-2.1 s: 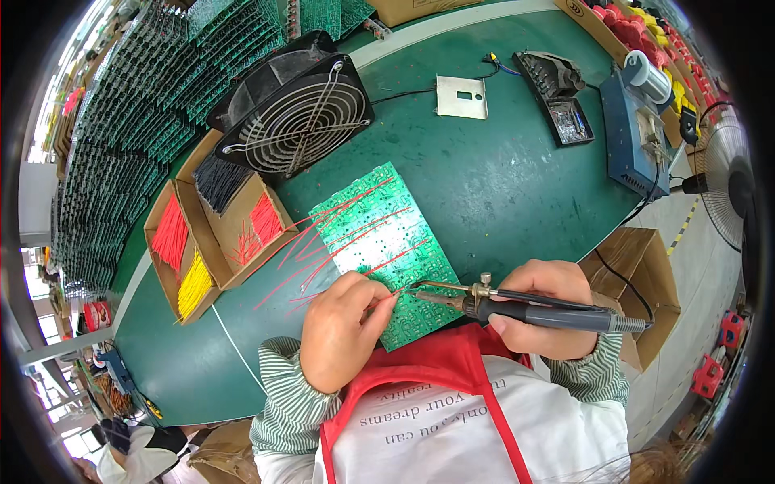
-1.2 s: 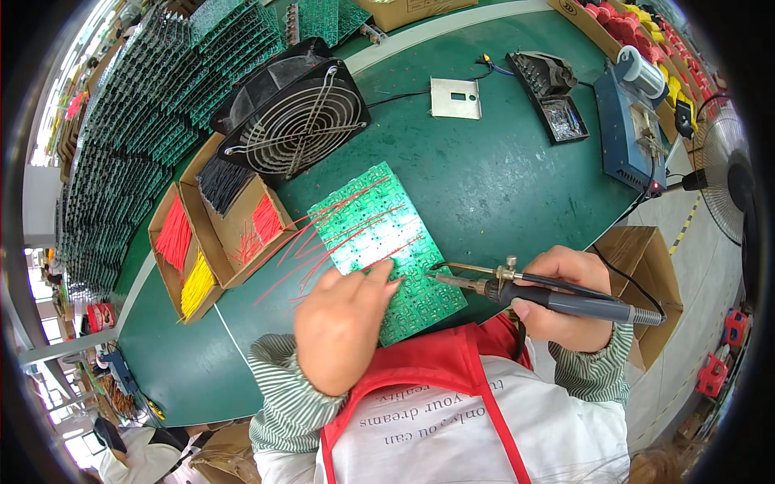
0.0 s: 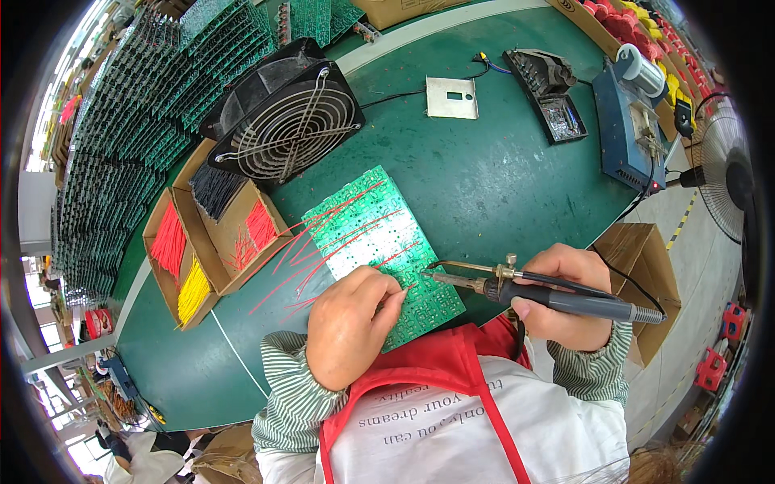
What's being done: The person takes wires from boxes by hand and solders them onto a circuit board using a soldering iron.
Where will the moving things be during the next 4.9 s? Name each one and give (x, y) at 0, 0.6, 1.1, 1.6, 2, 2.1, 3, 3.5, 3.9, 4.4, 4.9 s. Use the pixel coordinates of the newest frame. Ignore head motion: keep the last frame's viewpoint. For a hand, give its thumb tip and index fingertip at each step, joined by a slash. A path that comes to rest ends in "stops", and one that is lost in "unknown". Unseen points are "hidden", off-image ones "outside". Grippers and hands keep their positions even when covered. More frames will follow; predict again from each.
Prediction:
soldering iron with solder feeder: (551, 298) (548, 272) (540, 264) (552, 265) (557, 286) (557, 298) (566, 295) (564, 290) (570, 272) (555, 314) (521, 348)
few red wires: hidden hidden hidden (159, 225) (214, 264) (255, 289) (354, 282) (403, 277) (281, 267) (325, 305) (367, 338)
left hand: (399, 300)/(392, 296) (181, 265)/(177, 262) (178, 226)/(171, 226) (159, 224)/(154, 226) (213, 270)/(213, 269) (255, 297)/(254, 295) unknown
right hand: (515, 305)/(528, 286) (520, 284)/(529, 264) (511, 270)/(527, 255) (521, 270)/(536, 255) (527, 292)/(539, 272) (526, 306)/(538, 284) (533, 300)/(540, 281) (533, 295)/(542, 275) (560, 278)/(570, 264) (530, 330)/(541, 309) (484, 356)/(495, 338)

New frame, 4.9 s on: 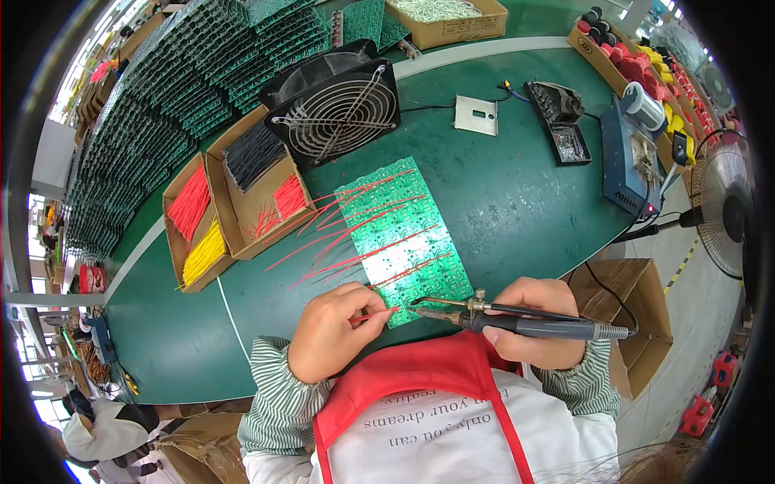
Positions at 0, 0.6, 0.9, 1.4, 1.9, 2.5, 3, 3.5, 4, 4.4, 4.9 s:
soldering iron with solder feeder: (523, 325) (519, 320) (519, 322) (540, 321) (538, 316) (546, 319) (553, 310) (565, 310) (572, 304) stops
few red wires: (373, 315) (370, 313) (368, 314) (396, 307) (396, 306) (411, 300) (425, 295) (439, 290) (453, 285) stops
left hand: (386, 317)/(378, 312) (382, 317)/(374, 312) (378, 319)/(369, 313) (402, 311)/(396, 306) (403, 309)/(397, 306) (412, 304)/(405, 299) (427, 299)/(418, 296) (395, 277)/(389, 273) (448, 292)/(441, 288) stops
right hand: (488, 331)/(499, 315) (484, 326)/(495, 309) (486, 330)/(496, 313) (509, 324)/(520, 309) (506, 321)/(517, 306) (515, 324)/(527, 308) (523, 312)/(532, 300) (538, 314)/(550, 298) (546, 309)/(556, 294) stops

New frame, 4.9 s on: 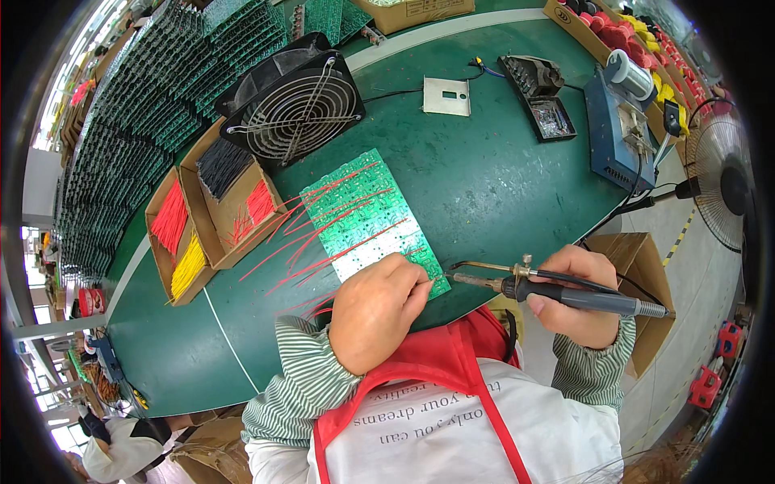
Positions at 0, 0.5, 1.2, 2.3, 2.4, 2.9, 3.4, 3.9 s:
soldering iron with solder feeder: (561, 294) (563, 291) (554, 258) (535, 232) (537, 234) (525, 236) (469, 206) (431, 192)
few red wires: (429, 281) (431, 278) (363, 315) stops
bunch of yellow wires: hidden hidden hidden (157, 267) (143, 286) (184, 314) (297, 212) (299, 210)
left hand: (425, 288)/(419, 284) (428, 287)/(420, 284) (200, 268)/(197, 266) (176, 255)/(174, 251) (173, 272)/(172, 268) (216, 294)/(216, 292) (312, 217)/(303, 209) (313, 214)/(308, 209)
right hand: (532, 300)/(543, 282) (534, 298)/(545, 280) (525, 261)/(536, 246) (501, 236)/(513, 222) (502, 236)/(514, 222) (494, 239)/(503, 223) (436, 213)/(444, 193) (394, 203)/(406, 188)

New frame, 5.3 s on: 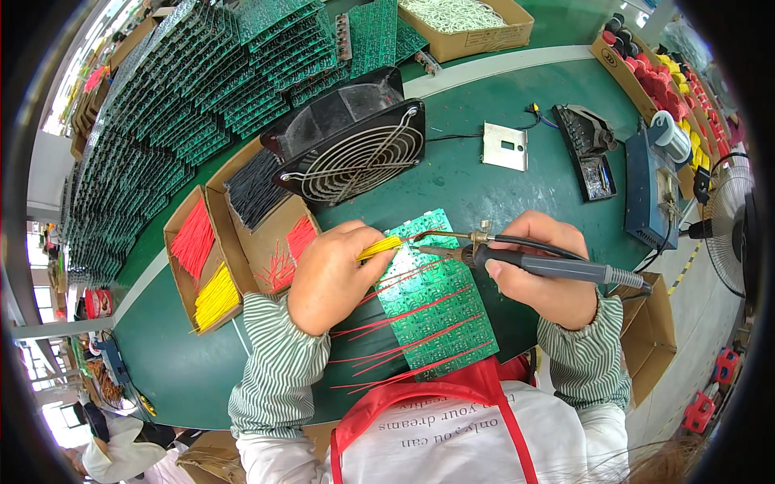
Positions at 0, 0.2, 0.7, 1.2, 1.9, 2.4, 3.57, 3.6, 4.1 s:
soldering iron with solder feeder: (527, 264) (520, 262) (540, 264) (542, 258) (559, 260) (565, 253) (513, 307) (512, 307) (519, 306)
bunch of yellow wires: (377, 248) (380, 247) (288, 206) (400, 239) (321, 199) (422, 226) (366, 289) stops
left hand: (388, 258)/(380, 247) (392, 255)/(386, 246) (315, 210)/(311, 205) (410, 248)/(401, 238) (337, 209)/(331, 198) (430, 236)/(420, 224) (378, 296)/(369, 290) stops
right hand: (492, 270)/(501, 253) (487, 269)/(496, 253) (509, 271)/(516, 255) (512, 264)/(520, 248) (530, 265)/(536, 251) (534, 257)/(542, 244) (480, 313)/(490, 299) (479, 312)/(489, 298) (485, 311)/(496, 296)

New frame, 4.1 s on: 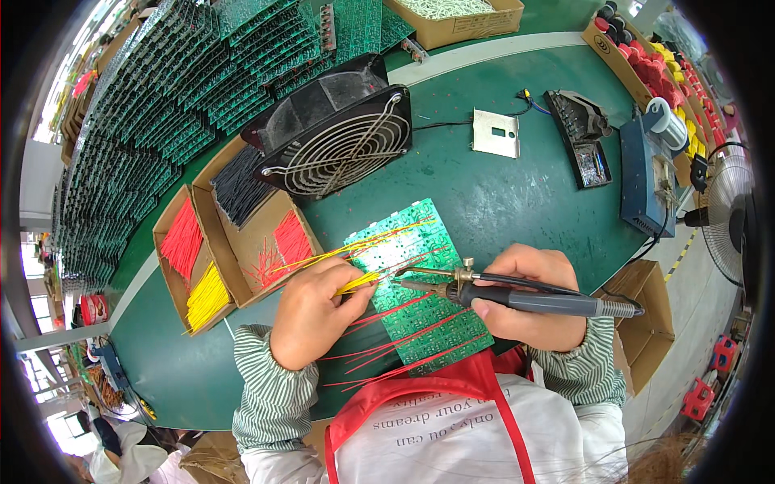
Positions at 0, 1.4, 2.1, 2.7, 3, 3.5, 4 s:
soldering iron with solder feeder: (513, 299) (544, 293) (548, 285) (567, 282) (574, 280) (574, 279) (544, 330)
bunch of yellow wires: (357, 283) (326, 256) (401, 262) (337, 227) (422, 253) (423, 251) (364, 314)
left hand: (368, 294)/(359, 286) (330, 262)/(322, 253) (409, 271)/(401, 263) (349, 241)/(341, 230) (428, 262)/(421, 252) (428, 262)/(419, 253) (366, 316)/(359, 309)
right hand: (478, 305)/(489, 290) (510, 297)/(520, 280) (518, 290)/(525, 273) (539, 287)/(546, 270) (543, 283)/(551, 268) (544, 282)/(551, 267) (512, 336)/(524, 319)

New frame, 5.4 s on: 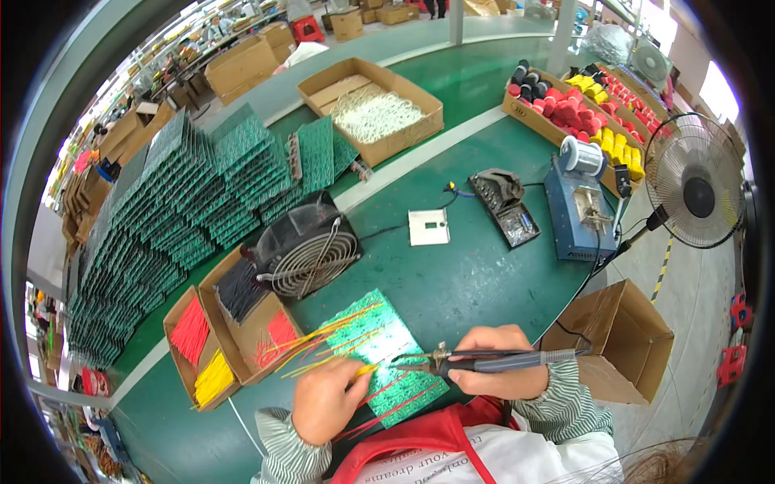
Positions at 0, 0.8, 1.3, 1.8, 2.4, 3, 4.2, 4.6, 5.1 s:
soldering iron with solder feeder: (484, 363) (470, 356) (483, 352) (489, 347) (499, 345) (506, 339) (512, 347) (487, 387) (467, 387)
bunch of yellow wires: (366, 370) (359, 366) (308, 345) (379, 356) (330, 337) (393, 347) (380, 354) (346, 400) (359, 399)
left hand: (366, 375)/(360, 370) (369, 372)/(360, 370) (312, 352)/(305, 350) (383, 362)/(375, 357) (332, 346)/(327, 340) (398, 352)/(391, 348) (381, 361)/(374, 357) (344, 403)/(339, 399) (367, 401)/(360, 399)
right hand: (452, 375)/(457, 361) (445, 367)/(451, 353) (456, 362)/(464, 349) (462, 356)/(469, 344) (472, 354)/(478, 340) (482, 347)/(487, 335) (487, 356)/(495, 342) (462, 395)/(468, 381) (443, 399)/(448, 384)

